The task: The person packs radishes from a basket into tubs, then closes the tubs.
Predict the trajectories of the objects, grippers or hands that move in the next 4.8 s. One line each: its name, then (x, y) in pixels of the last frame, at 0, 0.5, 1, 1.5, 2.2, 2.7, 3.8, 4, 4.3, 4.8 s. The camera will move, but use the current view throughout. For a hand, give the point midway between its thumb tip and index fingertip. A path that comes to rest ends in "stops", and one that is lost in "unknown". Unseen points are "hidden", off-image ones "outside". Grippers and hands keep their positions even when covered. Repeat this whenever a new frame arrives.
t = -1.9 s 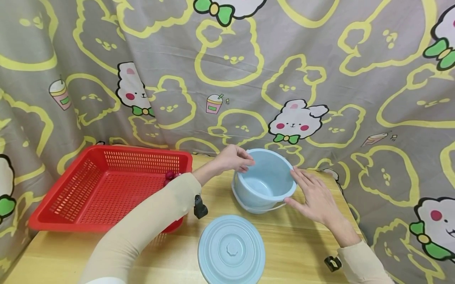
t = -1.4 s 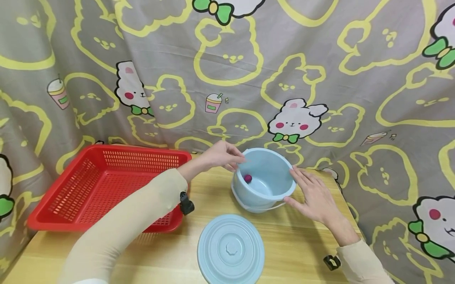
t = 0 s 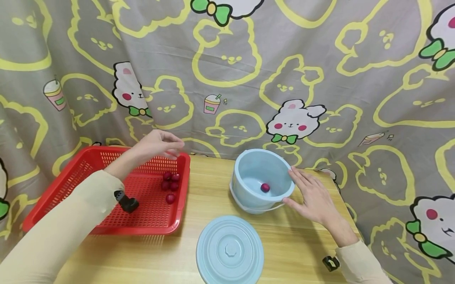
left hand: (183, 145) (168, 151) (160, 159) (159, 165) (160, 169) (163, 173) (167, 179) (167, 180) (167, 176) (164, 169)

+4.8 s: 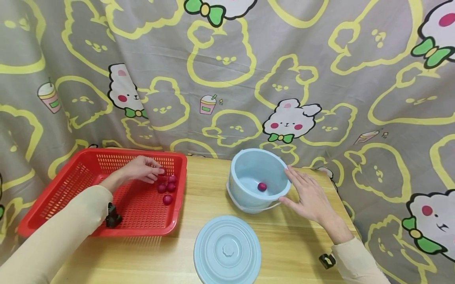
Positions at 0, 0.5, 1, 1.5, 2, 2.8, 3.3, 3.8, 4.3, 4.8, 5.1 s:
small red radish: (162, 173) (163, 166) (167, 160) (180, 154) (187, 153) (193, 153) (208, 153) (227, 156) (239, 158) (247, 158) (251, 154)
left hand: (161, 170) (163, 165) (168, 158) (180, 155) (187, 153) (192, 153) (208, 153) (226, 157) (240, 159) (248, 158) (252, 155)

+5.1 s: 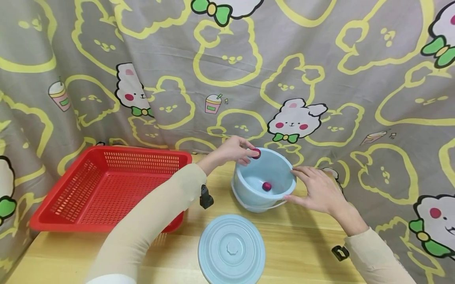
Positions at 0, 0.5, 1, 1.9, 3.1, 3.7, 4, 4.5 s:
small red radish: (256, 153) (263, 161) hidden hidden hidden hidden hidden hidden
left hand: (257, 154) (263, 160) (259, 158) (234, 150) (183, 155) (171, 162) (168, 166) (167, 172)

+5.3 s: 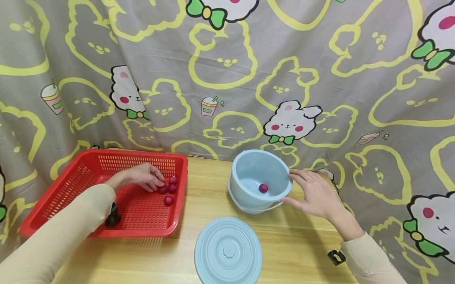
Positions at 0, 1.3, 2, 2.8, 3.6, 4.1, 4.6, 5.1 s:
small red radish: (162, 189) (163, 188) (160, 182) (164, 170) (179, 161) (193, 159) (211, 157) (231, 161)
left hand: (162, 185) (163, 189) (159, 181) (164, 169) (178, 161) (193, 158) (212, 156) (233, 160)

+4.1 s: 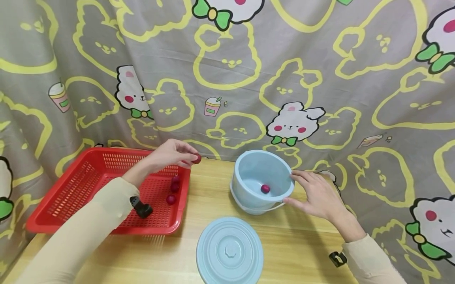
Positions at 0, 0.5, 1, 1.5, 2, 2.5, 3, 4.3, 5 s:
small red radish: (196, 159) (214, 157) (234, 161) (249, 165) (254, 165) (258, 168) hidden hidden hidden
left hand: (196, 157) (216, 156) (236, 160) (250, 165) (256, 165) (258, 166) (258, 165) (218, 154) (184, 151)

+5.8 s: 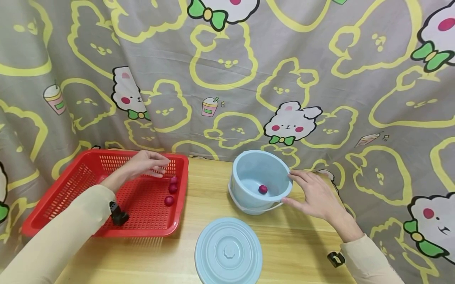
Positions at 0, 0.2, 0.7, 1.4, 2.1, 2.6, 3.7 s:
left hand: (167, 162) (168, 165) (168, 172) (170, 177) (174, 180) (175, 181) (173, 176)

